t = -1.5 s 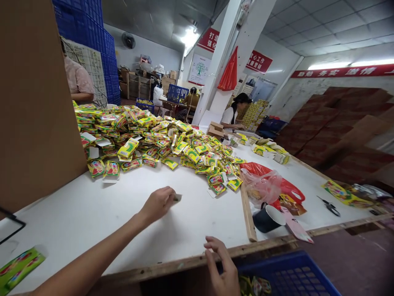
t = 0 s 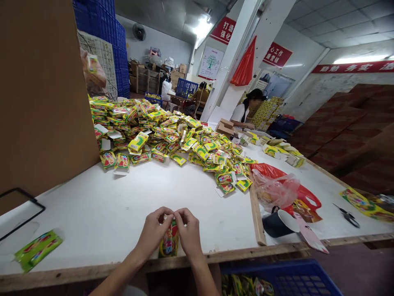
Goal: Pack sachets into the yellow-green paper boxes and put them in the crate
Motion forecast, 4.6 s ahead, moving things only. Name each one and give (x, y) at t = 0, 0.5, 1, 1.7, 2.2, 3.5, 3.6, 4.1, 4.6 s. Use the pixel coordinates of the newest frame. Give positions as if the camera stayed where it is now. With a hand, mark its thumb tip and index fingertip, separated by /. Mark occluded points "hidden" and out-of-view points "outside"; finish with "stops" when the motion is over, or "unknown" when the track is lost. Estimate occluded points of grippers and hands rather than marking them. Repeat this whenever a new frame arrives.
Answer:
yellow-green paper box: (170, 238) (210, 248) hidden hidden hidden hidden hidden hidden hidden
yellow-green paper box: (122, 162) (122, 162) (126, 178) (179, 236) (175, 238) (183, 236) (184, 235) hidden hidden
yellow-green paper box: (225, 178) (225, 178) (225, 178) (225, 178) (225, 178) (225, 178) (225, 178) (225, 178) (216, 181)
left hand: (173, 216)/(173, 219) (152, 202)/(153, 195) (138, 179)/(137, 172) (173, 230)/(174, 217) (175, 223)/(176, 215) (180, 239)/(177, 220) (182, 243)/(179, 222) (183, 233)/(183, 223) (183, 231)/(181, 228)
right hand: (177, 212)/(172, 218) (216, 231)/(210, 233) unknown

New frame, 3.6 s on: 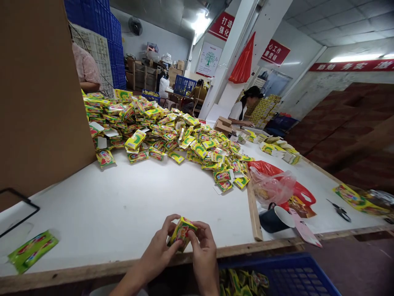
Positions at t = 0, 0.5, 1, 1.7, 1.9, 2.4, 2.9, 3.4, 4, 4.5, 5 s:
yellow-green paper box: (222, 175) (222, 175) (214, 178) (178, 231) (179, 237) (177, 241) (177, 240) (249, 263) hidden hidden hidden
yellow-green paper box: (225, 186) (225, 186) (225, 186) (225, 186) (225, 186) (225, 186) (225, 186) (225, 186) (180, 237) (176, 236) (174, 239)
left hand: (180, 240)/(177, 219) (181, 231)/(181, 221) (181, 228)/(179, 225) (174, 228)/(170, 211) (178, 230)/(179, 218) (175, 227)/(177, 222) (177, 222)/(178, 221) (176, 226)/(176, 226) (179, 231)/(176, 211) (176, 226)/(178, 220) (175, 224)/(178, 223)
right hand: (191, 229)/(188, 226) (255, 229)/(252, 230) (212, 178)/(220, 175) (184, 219)/(183, 214) (187, 221)/(181, 220) (182, 222)/(177, 219) (184, 218)/(179, 221) (243, 230)/(240, 232) (190, 220)/(182, 220) (186, 222)/(182, 218) (182, 219)/(176, 221)

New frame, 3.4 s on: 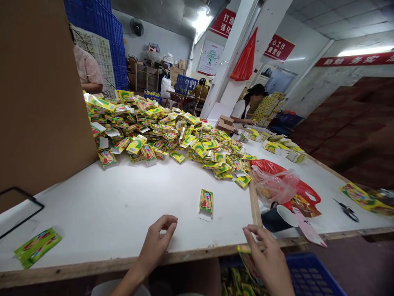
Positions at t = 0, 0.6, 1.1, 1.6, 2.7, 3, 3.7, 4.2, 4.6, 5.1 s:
yellow-green paper box: (206, 202) (180, 235) (176, 234) (174, 237) hidden hidden hidden hidden hidden hidden
yellow-green paper box: (148, 153) (148, 153) (148, 153) (148, 153) (146, 153) (151, 161) (177, 231) (172, 231) (170, 232) (211, 248)
left hand: (176, 224)/(176, 224) (179, 229)/(176, 210) (176, 224)/(179, 218) (175, 222)/(178, 221) (154, 166)/(152, 161) (152, 170)/(150, 169) (176, 225)/(180, 215) (173, 219)/(177, 214) (175, 216)/(175, 219) (169, 204)/(171, 194)
right hand: (244, 229)/(241, 231) (191, 219)/(183, 218) (186, 220)/(183, 216) (182, 217)/(177, 219) unknown

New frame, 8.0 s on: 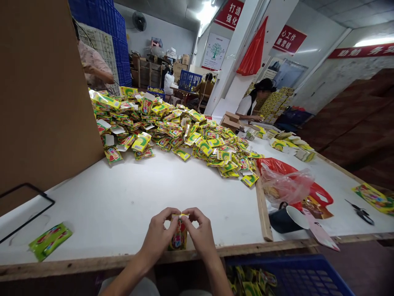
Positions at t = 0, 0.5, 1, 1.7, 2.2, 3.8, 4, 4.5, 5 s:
yellow-green paper box: hidden hidden hidden (164, 170) (170, 184) (183, 233) (184, 233) hidden hidden
yellow-green paper box: (144, 153) (144, 153) (144, 153) (144, 153) (144, 153) (144, 153) (144, 153) (144, 153) (156, 162)
left hand: (179, 216)/(181, 214) (180, 216)/(181, 219) (176, 220)/(173, 221) (182, 229)/(183, 220) (168, 192)/(171, 177) (186, 216)/(186, 215) (185, 215)/(186, 216) (154, 180)/(154, 171) (153, 160)/(150, 155)
right hand: (184, 214)/(182, 215) (186, 212)/(183, 219) (186, 219)/(182, 221) (191, 228)/(188, 222) unknown

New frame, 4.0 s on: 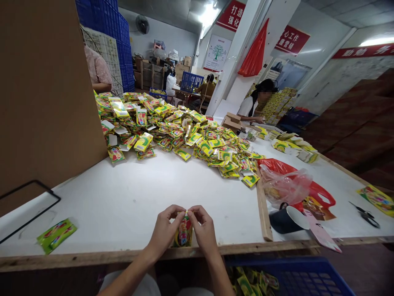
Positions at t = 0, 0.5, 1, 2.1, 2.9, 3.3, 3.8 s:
yellow-green paper box: (146, 153) (146, 153) (157, 161) (181, 229) (180, 231) (180, 230) (250, 263)
left hand: (185, 213)/(186, 214) (155, 179)/(155, 170) (154, 159)/(151, 155) (183, 226)/(185, 211) (182, 215)/(183, 217) (182, 212)/(183, 214) (160, 184)/(159, 173)

